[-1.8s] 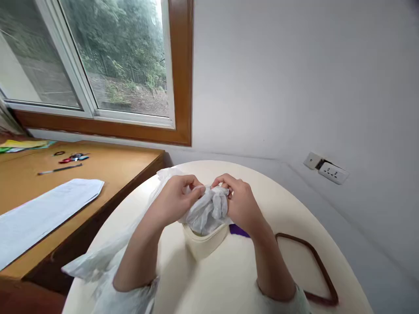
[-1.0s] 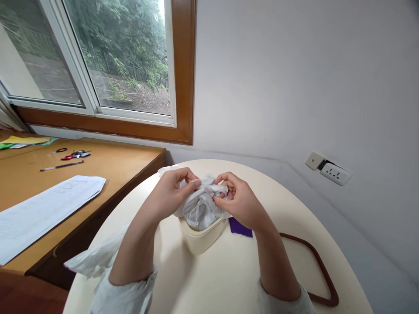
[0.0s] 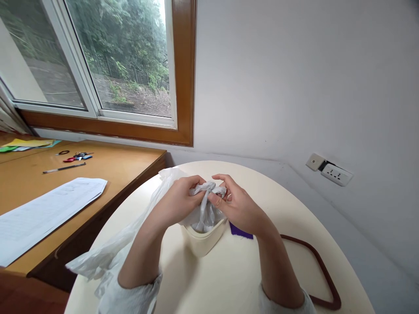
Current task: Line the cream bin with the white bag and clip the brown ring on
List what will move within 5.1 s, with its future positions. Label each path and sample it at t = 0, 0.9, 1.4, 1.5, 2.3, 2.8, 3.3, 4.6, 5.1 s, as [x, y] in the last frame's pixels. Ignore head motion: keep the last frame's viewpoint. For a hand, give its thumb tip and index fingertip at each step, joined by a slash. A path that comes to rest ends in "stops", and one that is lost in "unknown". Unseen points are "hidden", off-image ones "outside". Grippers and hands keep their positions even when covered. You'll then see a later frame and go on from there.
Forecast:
white plastic bag: [204, 208] [204, 206] [200, 194] [200, 192] [208, 195] [213, 189] [221, 182] [237, 165] [213, 196]
left hand: [209, 192]/[211, 193] [207, 184]/[203, 185] [195, 170]/[194, 161] [191, 169]/[193, 156] [210, 179]/[199, 147] [212, 185]/[210, 167] [217, 196]/[215, 187] [219, 198]/[217, 205] [208, 181]/[195, 189]
right hand: [211, 195]/[212, 180] [225, 194]/[217, 183] [215, 192]/[221, 167] [220, 184]/[225, 165] [223, 178]/[218, 178] [237, 174]/[227, 175] [243, 173]/[233, 163] [256, 163]/[238, 163] [240, 170]/[237, 175]

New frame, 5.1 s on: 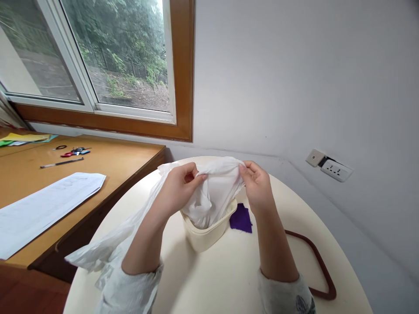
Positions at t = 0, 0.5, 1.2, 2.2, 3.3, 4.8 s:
white plastic bag: [213, 190] [219, 187] [227, 184] [234, 185] [212, 196] [201, 209]
cream plastic bin: [208, 233] [211, 232] [218, 229] [213, 236] stops
left hand: [207, 175]/[195, 183] [204, 185]/[192, 193] [204, 201]/[196, 204] [198, 190]/[193, 195] [205, 166]/[216, 188] [178, 164]/[163, 178]
right hand: [240, 164]/[237, 169] [258, 159]/[253, 162] [254, 161]/[249, 164] [286, 166]/[293, 169] [217, 237]/[207, 260] [239, 187]/[241, 209]

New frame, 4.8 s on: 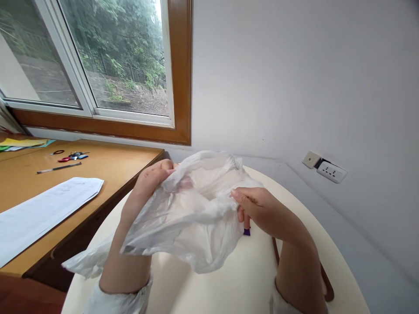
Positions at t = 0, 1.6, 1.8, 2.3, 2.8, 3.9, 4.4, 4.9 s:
white plastic bag: [198, 212] [220, 238] [220, 254] [222, 251] [215, 291] [213, 249] [216, 241] [210, 247]
right hand: [235, 190]/[237, 211] [248, 237]/[235, 228] [254, 266]/[241, 262] [298, 248]/[281, 222] [309, 236]/[285, 208] [250, 207]/[248, 184] [249, 204]/[248, 209] [246, 226]/[245, 225]

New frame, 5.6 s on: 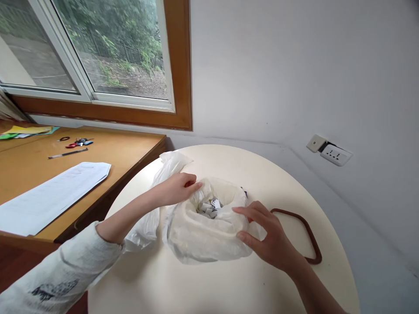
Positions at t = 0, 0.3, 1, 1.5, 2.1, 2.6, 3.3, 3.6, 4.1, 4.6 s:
white plastic bag: [208, 224] [207, 221] [211, 222] [225, 229] [230, 236] [226, 239] [223, 234] [224, 236] [219, 227] [216, 231]
left hand: [203, 184]/[187, 190] [200, 179]/[184, 185] [196, 178]/[194, 180] [206, 230]/[216, 228] [205, 266]/[198, 227] [209, 257]/[183, 204] [193, 228]/[176, 180] [216, 228]/[209, 234] [212, 229]/[200, 210] unknown
right hand: [240, 231]/[236, 211] [243, 226]/[237, 227] [247, 241]/[246, 245] [210, 197]/[197, 173] [214, 186]/[212, 189] unknown

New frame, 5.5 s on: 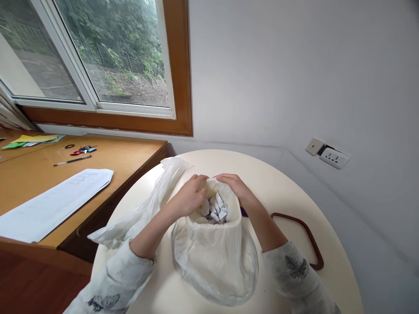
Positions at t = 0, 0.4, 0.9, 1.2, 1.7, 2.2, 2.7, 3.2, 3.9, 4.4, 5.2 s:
white plastic bag: [214, 238] [216, 240] [215, 240] [216, 240] [215, 242] [216, 244] [219, 247] [233, 246] [229, 241] [231, 242] [211, 245]
left hand: [204, 188]/[210, 178] [208, 190]/[206, 189] [213, 190]/[208, 187] [209, 191]/[205, 189] [208, 192]/[202, 188] [209, 192]/[207, 193] [233, 205]/[237, 199] [241, 231]/[247, 233] [221, 235]/[231, 242] [232, 236]/[224, 240] [205, 237]/[188, 186]
right hand: [218, 179]/[214, 181] [233, 184]/[227, 186] [243, 191]/[236, 188] [248, 204]/[245, 214] [245, 211]/[238, 207] [247, 224]/[244, 230] [244, 235]/[237, 234] [239, 180]/[234, 180] [229, 175]/[230, 180] [228, 199]/[238, 212] [285, 260]/[278, 226]

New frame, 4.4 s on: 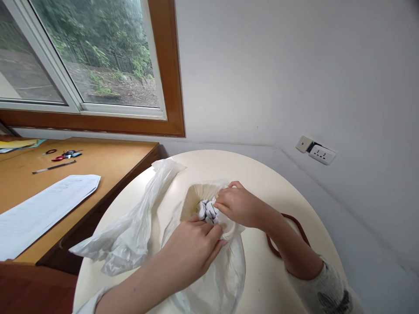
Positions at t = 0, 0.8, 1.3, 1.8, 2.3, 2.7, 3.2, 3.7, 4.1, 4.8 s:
white plastic bag: [223, 246] [202, 250] [206, 250] [207, 248] [208, 246] stops
brown square ring: [288, 237] [288, 237] [284, 218] [219, 172] [222, 168] [197, 197] [190, 189] [189, 206] [194, 213] [214, 205]
left hand: [223, 240]/[216, 245] [196, 243]/[177, 190] [203, 246]/[182, 196] unknown
right hand: [219, 202]/[229, 215] [278, 259]/[271, 225] [284, 232]/[284, 229] [220, 187]/[218, 185] [225, 184]/[223, 183] [228, 218]/[217, 226] [239, 176]/[228, 171] [223, 189]/[212, 188] [221, 185]/[213, 189] [233, 185]/[224, 182]

